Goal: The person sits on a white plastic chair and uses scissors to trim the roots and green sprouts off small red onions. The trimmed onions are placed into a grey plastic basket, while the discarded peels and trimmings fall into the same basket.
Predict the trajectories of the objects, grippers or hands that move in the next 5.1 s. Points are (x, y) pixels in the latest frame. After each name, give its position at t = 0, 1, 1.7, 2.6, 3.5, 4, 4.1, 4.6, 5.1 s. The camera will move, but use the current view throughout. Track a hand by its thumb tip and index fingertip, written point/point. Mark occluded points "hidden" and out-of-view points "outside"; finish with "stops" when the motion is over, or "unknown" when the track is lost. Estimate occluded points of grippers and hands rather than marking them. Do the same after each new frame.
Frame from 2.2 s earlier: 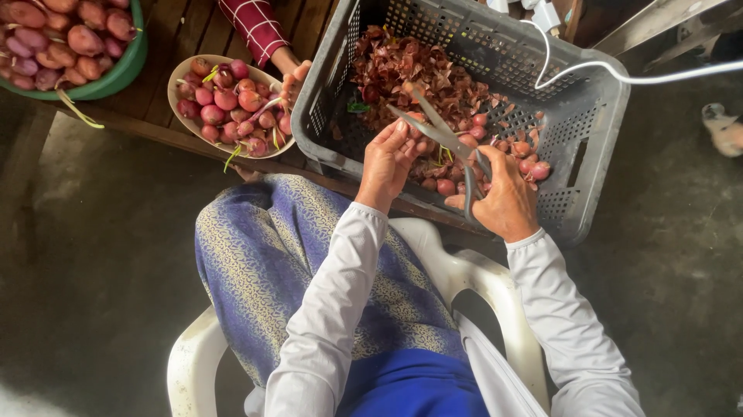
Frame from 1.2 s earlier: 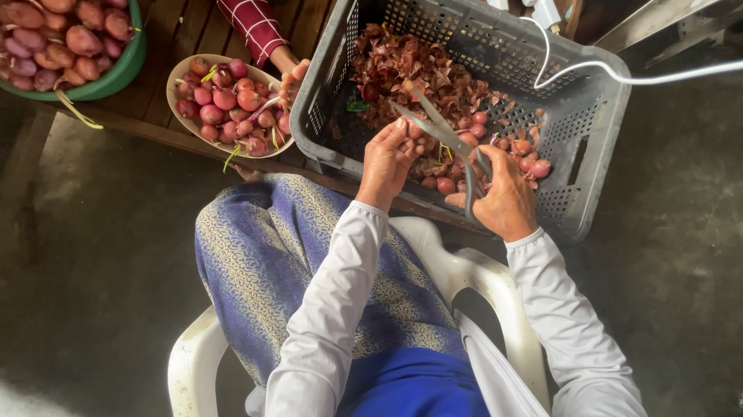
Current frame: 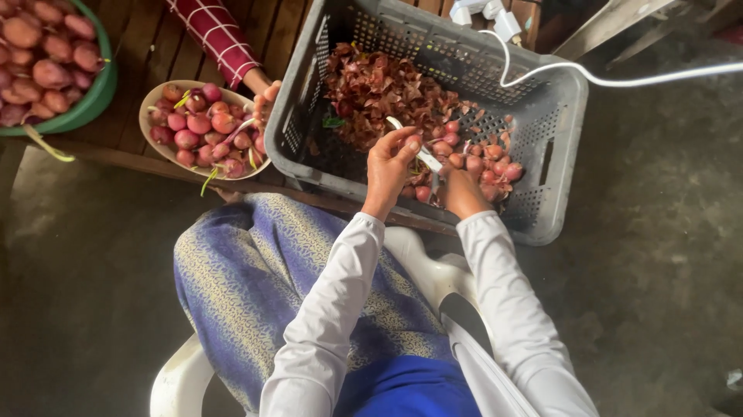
red onion with long pale sprout: (413, 144) (420, 147) (415, 152) (406, 156) (413, 158) stops
left hand: (418, 142)/(412, 127) (416, 150)/(416, 143) (405, 142)/(409, 141) (398, 141)/(401, 138) (406, 143)/(404, 146) (406, 142)/(404, 145) (402, 143)/(402, 148) (408, 143)/(406, 138) (406, 143)/(408, 140)
right hand: (440, 192)/(439, 174) (422, 135)/(419, 141) (420, 139)/(418, 143) (401, 151)/(409, 139) (401, 159)/(411, 148) (402, 165)/(409, 148) (399, 160)/(406, 150) (405, 167)/(412, 145) (397, 157)/(404, 146)

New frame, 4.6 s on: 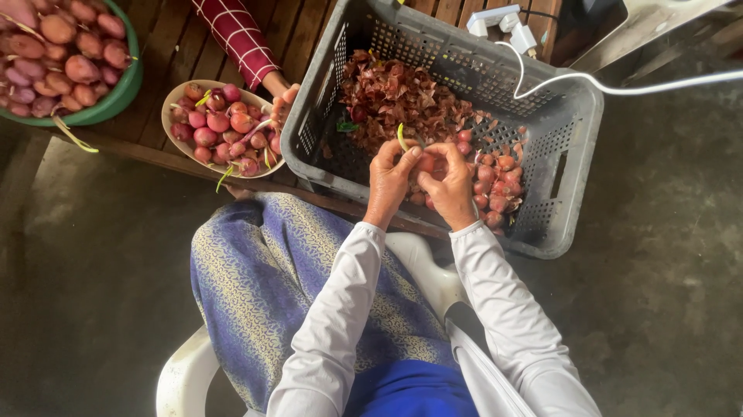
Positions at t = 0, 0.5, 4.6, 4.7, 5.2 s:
right hand: (417, 172)/(425, 150) (410, 162)/(417, 151) (589, 259)/(586, 247) (504, 183)/(501, 172) (430, 161)/(434, 159)

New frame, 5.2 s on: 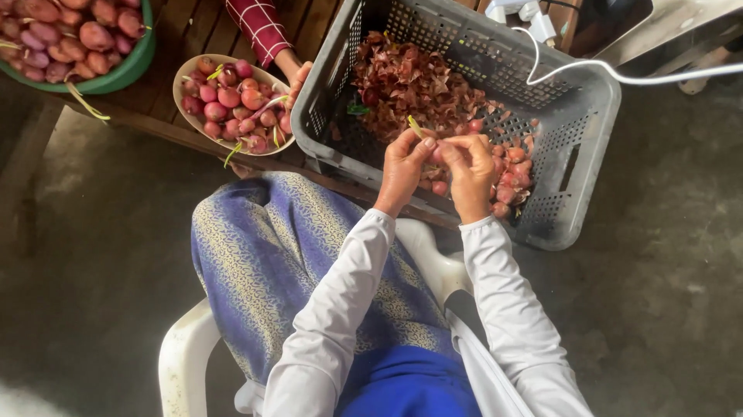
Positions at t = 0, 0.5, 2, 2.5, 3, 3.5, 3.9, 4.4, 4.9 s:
red onion with long pale sprout: (437, 152) (442, 150) (437, 154) (434, 155) (429, 148) (427, 146) stops
left hand: (436, 140)/(437, 133) (431, 136)/(431, 148) (429, 141)/(428, 143) (428, 139)/(424, 143) (419, 131)/(419, 140) (415, 132)/(417, 143) stops
right hand: (441, 142)/(446, 141) (435, 151)/(445, 135) (446, 142)/(434, 152) (439, 143)/(430, 154) (421, 158)/(432, 142) (430, 151)/(434, 148) (434, 150)/(435, 150) (424, 154)/(424, 154) (421, 155)/(429, 148)

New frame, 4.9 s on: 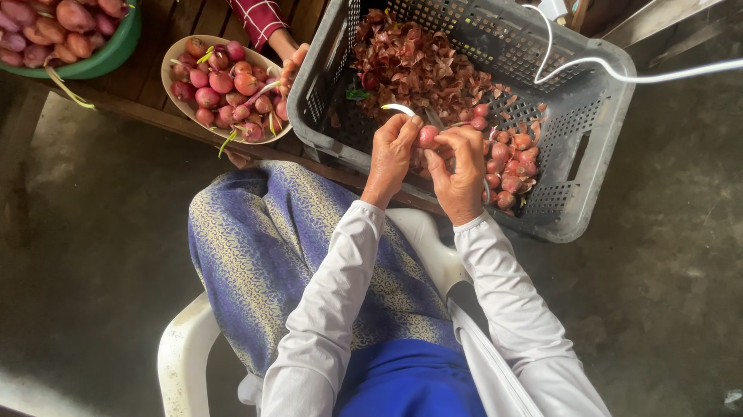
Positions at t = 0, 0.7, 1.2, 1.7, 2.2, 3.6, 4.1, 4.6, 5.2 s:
red onion with long pale sprout: (428, 137) (438, 144) (444, 144) (441, 146) (440, 148) (443, 145) stops
left hand: (418, 119)/(422, 131) (430, 123)/(431, 133) (433, 122)/(431, 130) (434, 129)/(430, 130) stops
right hand: (427, 146)/(437, 138) (427, 149)/(442, 129) (436, 139)/(444, 128) (449, 133)/(446, 129) (453, 132)/(442, 131) (454, 129)/(439, 144) (447, 133)/(436, 134) (442, 137)/(434, 145) (448, 132)/(441, 130)

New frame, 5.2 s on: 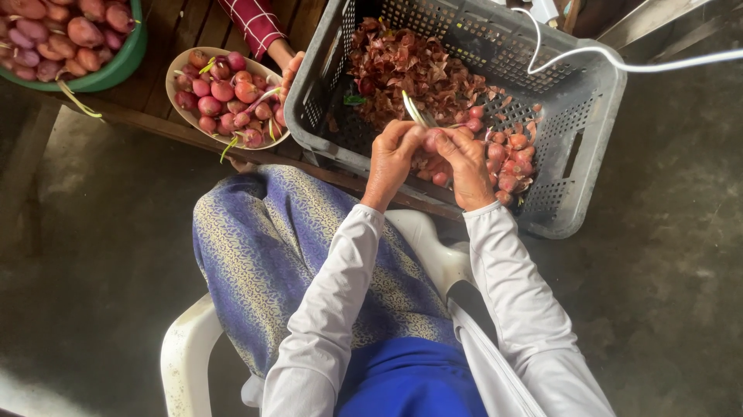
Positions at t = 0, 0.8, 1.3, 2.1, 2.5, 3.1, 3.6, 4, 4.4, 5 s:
red onion with long pale sprout: (432, 140) (432, 146) (431, 147) (433, 137) (433, 137) (432, 138) (431, 138) (426, 139) (250, 115) (235, 135)
left hand: (425, 129)/(423, 131) (421, 128)/(422, 134) (417, 127)/(420, 131) (433, 149)/(431, 128) (430, 147)/(429, 126) (428, 148)/(429, 126) (436, 147)/(429, 127) (424, 149)/(418, 128) (254, 116)/(239, 105) (232, 127)/(223, 131)
right hand: (437, 131)/(431, 130) (440, 131)/(429, 144) (440, 131)/(425, 147) (441, 130)/(430, 137) (443, 131)/(432, 136) (441, 132)/(433, 137) (441, 129)/(431, 138) (438, 131)/(428, 134) (405, 153)/(404, 144) (405, 153)/(405, 144)

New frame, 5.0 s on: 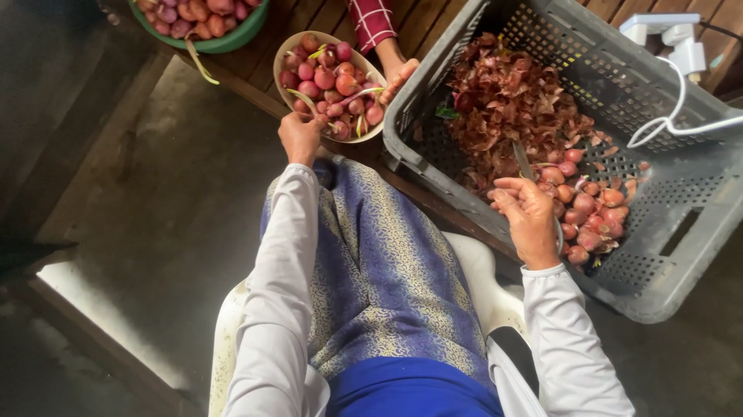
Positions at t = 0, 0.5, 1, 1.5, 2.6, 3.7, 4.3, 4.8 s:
grey-handled metal scissors: (526, 169) (526, 169) (543, 192) (585, 193) (610, 167) (576, 181) (572, 195) (568, 204)
small unpeeled red onion: hidden hidden hidden hidden hidden (506, 142) (509, 158) (505, 153)
left hand: (324, 117)/(314, 119) (328, 117)/(319, 109) (470, 156)/(484, 147) (519, 197)/(523, 196) (505, 196)/(502, 198) (514, 138)/(516, 132) (525, 168)/(522, 142) (513, 164)/(514, 136)
right hand: (496, 190)/(498, 181) (565, 179)/(566, 171) (528, 230)/(542, 206) (569, 219)/(579, 201) (573, 195)/(590, 172) (538, 214)/(568, 182) (533, 235)/(580, 200) (524, 240)/(571, 199)

